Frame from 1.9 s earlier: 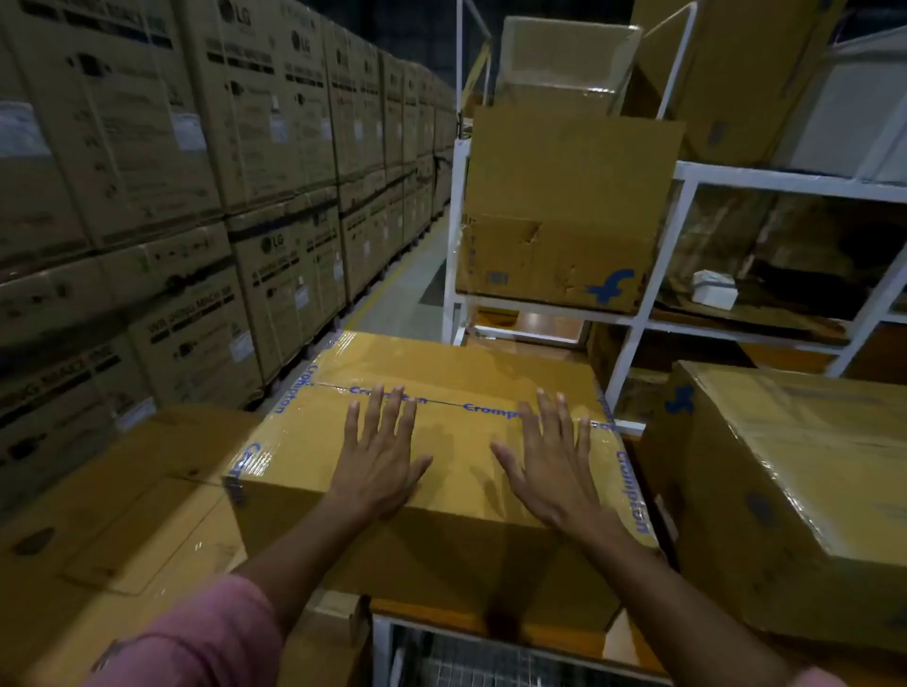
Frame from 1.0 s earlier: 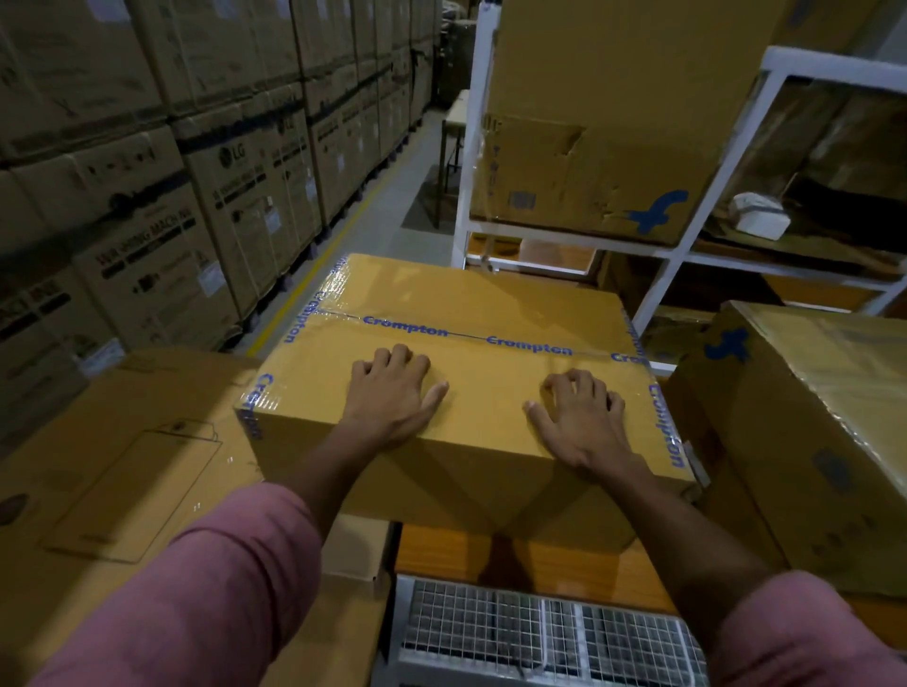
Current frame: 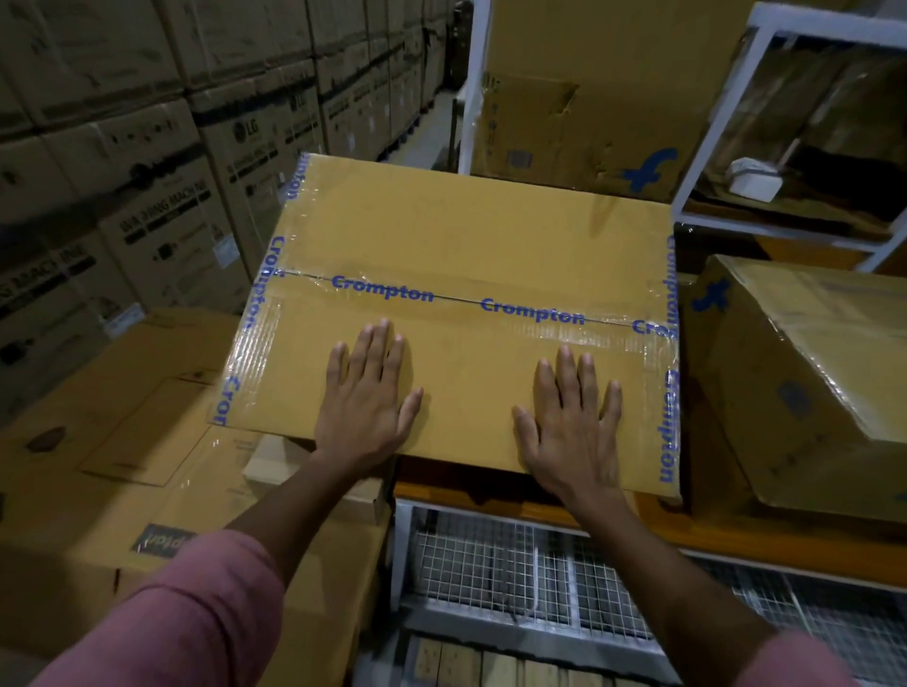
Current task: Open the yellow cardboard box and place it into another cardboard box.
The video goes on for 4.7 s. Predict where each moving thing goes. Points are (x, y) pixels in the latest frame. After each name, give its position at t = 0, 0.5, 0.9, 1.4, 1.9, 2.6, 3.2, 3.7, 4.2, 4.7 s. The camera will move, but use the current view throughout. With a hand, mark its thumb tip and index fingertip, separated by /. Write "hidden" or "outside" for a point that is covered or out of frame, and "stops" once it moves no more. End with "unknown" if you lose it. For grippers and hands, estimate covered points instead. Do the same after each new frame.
yellow Crompton cardboard box: (461, 319) (458, 305) (457, 289) (460, 276) (461, 299) (463, 318) (471, 319) (476, 349) (459, 357) (438, 375)
left hand: (414, 388)/(392, 337) (417, 396)/(390, 337) (421, 379)/(394, 325) (425, 367)/(398, 318) (413, 386)/(394, 337) (459, 235)/(434, 227) (434, 252)/(415, 221) (413, 352)/(394, 286) (429, 419)/(400, 346) (408, 427)/(396, 343)
right hand: (525, 409)/(552, 365) (523, 414)/(550, 369) (517, 396)/(545, 354) (510, 379)/(539, 342) (521, 406)/(532, 369) (564, 224)/(573, 232) (569, 288)/(586, 256) (573, 395)/(599, 337) (547, 451)/(578, 396) (516, 452)/(532, 402)

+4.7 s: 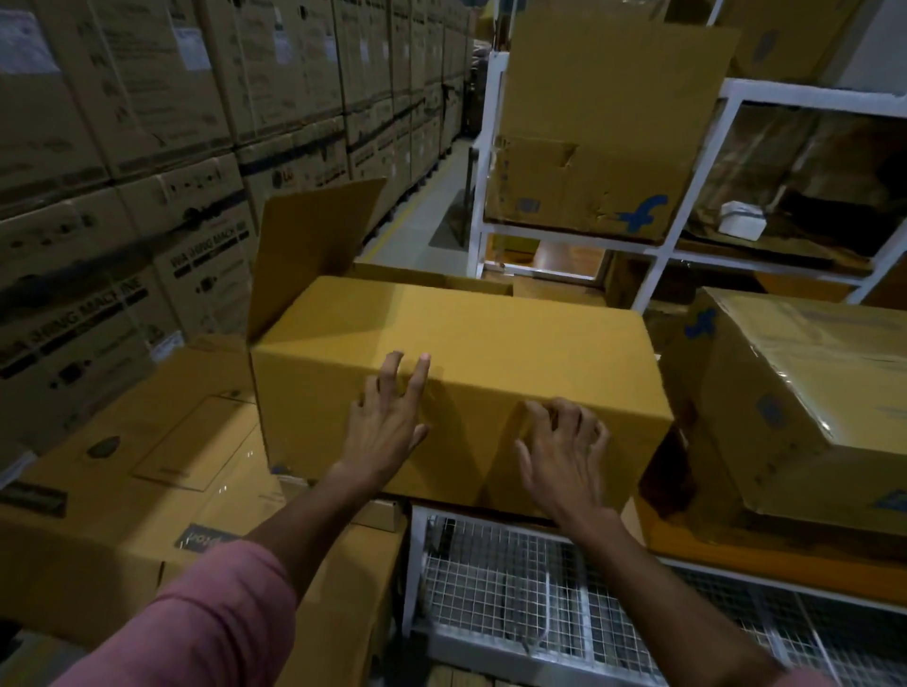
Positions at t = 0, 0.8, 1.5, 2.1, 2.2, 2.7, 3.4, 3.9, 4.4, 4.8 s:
yellow Crompton cardboard box: (453, 385) (459, 388) (465, 385) (464, 387) (465, 390) (469, 389) (456, 403) (445, 393) (438, 393) (433, 405)
left hand: (427, 431)/(418, 357) (448, 384)/(440, 373) (426, 375)/(419, 353) (373, 350)/(353, 330) (373, 352)/(352, 331) (399, 310)/(378, 278) (426, 396)/(416, 384) (420, 434)/(415, 419) (394, 429)/(391, 422) (426, 405)/(405, 418)
right hand: (521, 455)/(535, 410) (470, 379)/(484, 365) (476, 374)/(491, 354) (416, 350)/(429, 334) (415, 348)/(428, 334) (449, 275)/(459, 287) (470, 400)/(465, 388) (471, 448)/(474, 430) (445, 447)/(452, 440) (446, 406)/(458, 373)

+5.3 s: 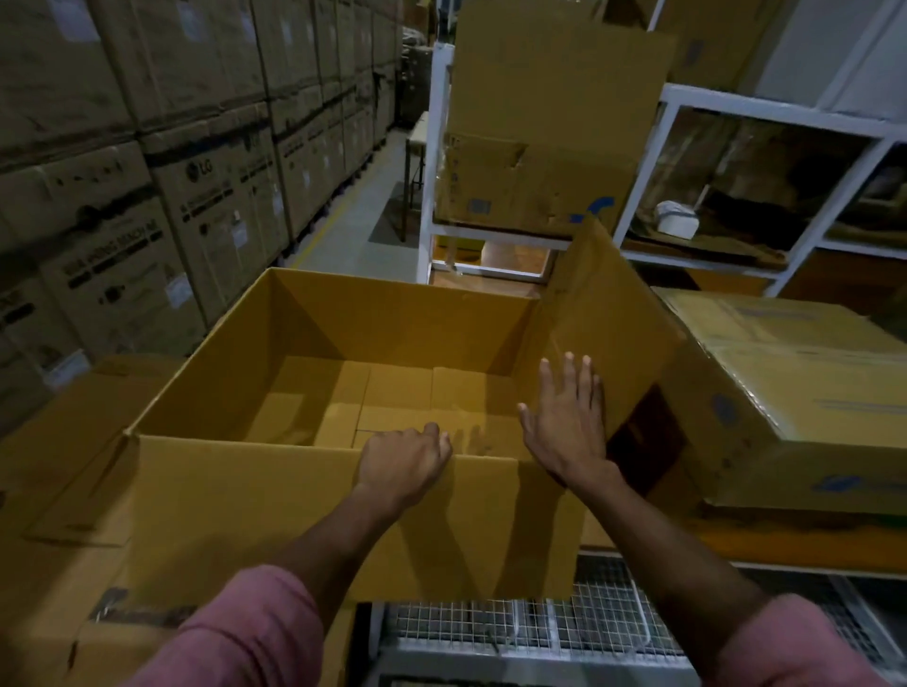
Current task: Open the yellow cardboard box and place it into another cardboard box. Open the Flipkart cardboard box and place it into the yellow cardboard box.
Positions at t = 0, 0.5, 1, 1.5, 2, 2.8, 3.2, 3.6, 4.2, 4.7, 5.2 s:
yellow Crompton cardboard box: (376, 418) (366, 415) (369, 411) (390, 409) (401, 414) (381, 403) stops
brown Flipkart cardboard box: (787, 397) (787, 397) (787, 397) (787, 397) (787, 397) (787, 397) (787, 397) (787, 397) (770, 410) (818, 327) (799, 320)
left hand: (445, 437)/(426, 444) (427, 434)/(409, 443) (444, 472)/(418, 460) (477, 466)/(454, 459) (503, 473)/(476, 455) (564, 398)/(536, 334) (728, 358)/(703, 297) (784, 345)/(740, 308) (754, 333)/(702, 306) (811, 276)/(773, 220) (762, 307)/(749, 233)
right hand: (523, 403)/(550, 361) (534, 432)/(554, 400) (560, 434)/(559, 410) (582, 436)/(582, 417) (602, 431)/(602, 419) (585, 379)/(605, 327) (750, 330)/(755, 287) (842, 334)/(837, 312) (865, 332)/(849, 320) outside (895, 322)/outside

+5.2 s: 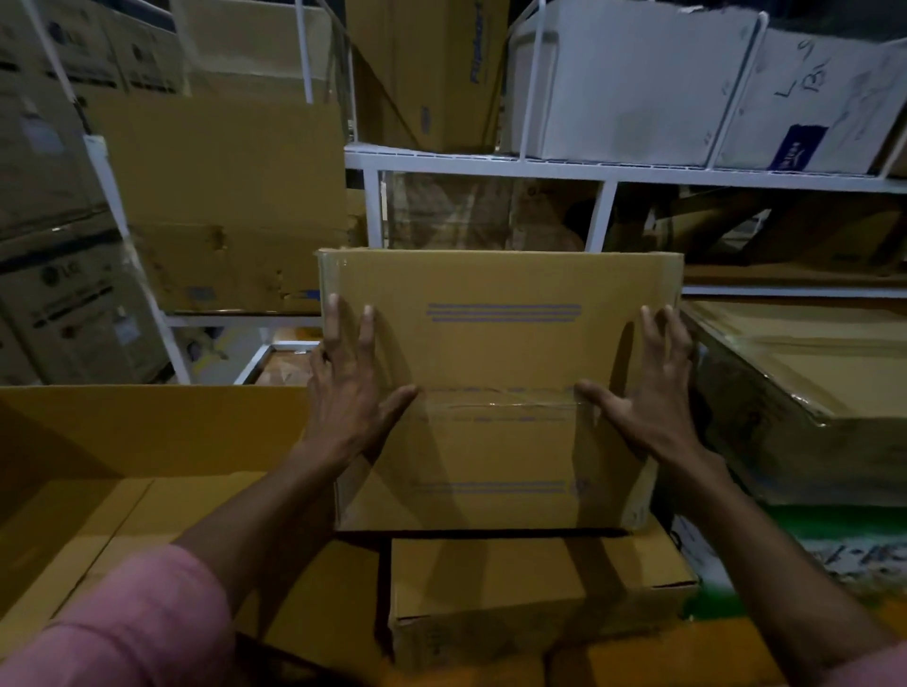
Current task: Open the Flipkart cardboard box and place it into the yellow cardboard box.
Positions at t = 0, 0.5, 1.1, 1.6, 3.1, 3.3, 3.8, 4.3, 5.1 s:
brown Flipkart cardboard box: (499, 390) (498, 391) (519, 362) (518, 463) (505, 491) (505, 489) (495, 509) (463, 526) (469, 509)
left hand: (418, 386)/(365, 306) (402, 350)/(374, 249) (415, 451)/(373, 403) (422, 534)/(370, 474) (387, 485)/(367, 457) (394, 479)/(369, 449) (396, 337)/(369, 373) (385, 561)/(397, 548) (405, 580)/(396, 564)
right hand: (577, 385)/(646, 307) (585, 344)/(633, 233) (620, 453)/(671, 414) (568, 548)/(629, 496) (428, 474)/(437, 445) (432, 447)/(444, 425) (462, 339)/(467, 355) (456, 541)/(450, 516) (472, 594)/(473, 583)

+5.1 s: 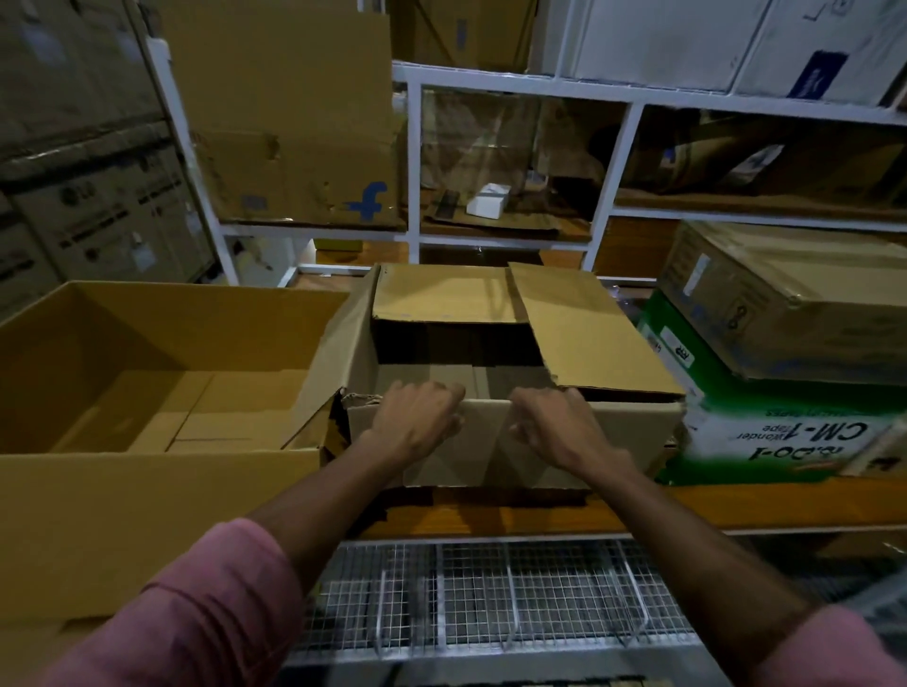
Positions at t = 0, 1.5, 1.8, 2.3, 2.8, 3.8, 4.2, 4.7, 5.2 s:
brown Flipkart cardboard box: (503, 380) (497, 387) (496, 378) (495, 348) (492, 355) (509, 378) (515, 388) (515, 378) (515, 330)
left hand: (463, 411)/(455, 403) (484, 360)/(467, 353) (487, 343)/(472, 306) (490, 286)/(468, 248) (491, 291)/(470, 246) (496, 411)/(476, 410) (460, 449)/(413, 391) (445, 445)/(404, 412) (426, 416)/(390, 382)
right hand: (513, 424)/(514, 416) (517, 367)/(525, 349) (506, 342)/(512, 299) (499, 278)/(506, 247) (503, 281)/(511, 243) (551, 419)/(552, 410) (598, 444)/(631, 399) (605, 443)/(627, 387) (616, 428)/(641, 394)

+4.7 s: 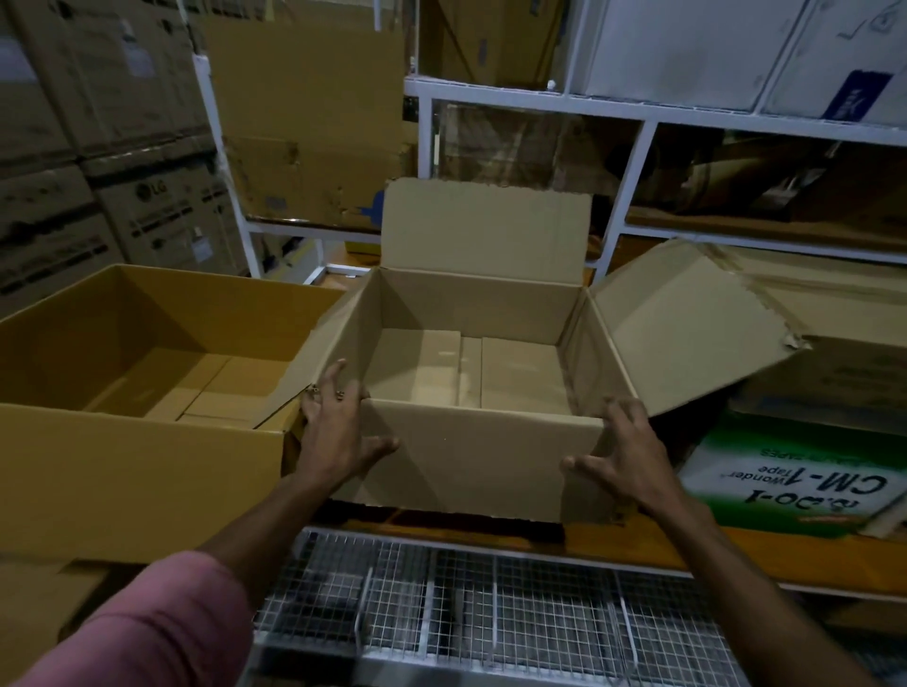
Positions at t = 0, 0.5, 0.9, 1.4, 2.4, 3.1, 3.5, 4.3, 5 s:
brown Flipkart cardboard box: (479, 385) (475, 337) (321, 295) (22, 290) (86, 315) (89, 325) (110, 374) (98, 380) (97, 373)
left hand: (401, 443)/(365, 407) (379, 411)/(346, 375) (208, 375)/(151, 328) outside (5, 332)/outside (8, 293)/(7, 282) (22, 372)/(11, 374) (33, 394)/(41, 401) (62, 358)/(75, 319)
right hand: (565, 460)/(597, 407) (574, 446)/(604, 414) (447, 395)/(475, 352) (163, 370)/(212, 324) (176, 348)/(221, 310) (208, 302)/(203, 301) (226, 393)/(232, 395) (156, 409)/(194, 424) (136, 367)/(176, 335)

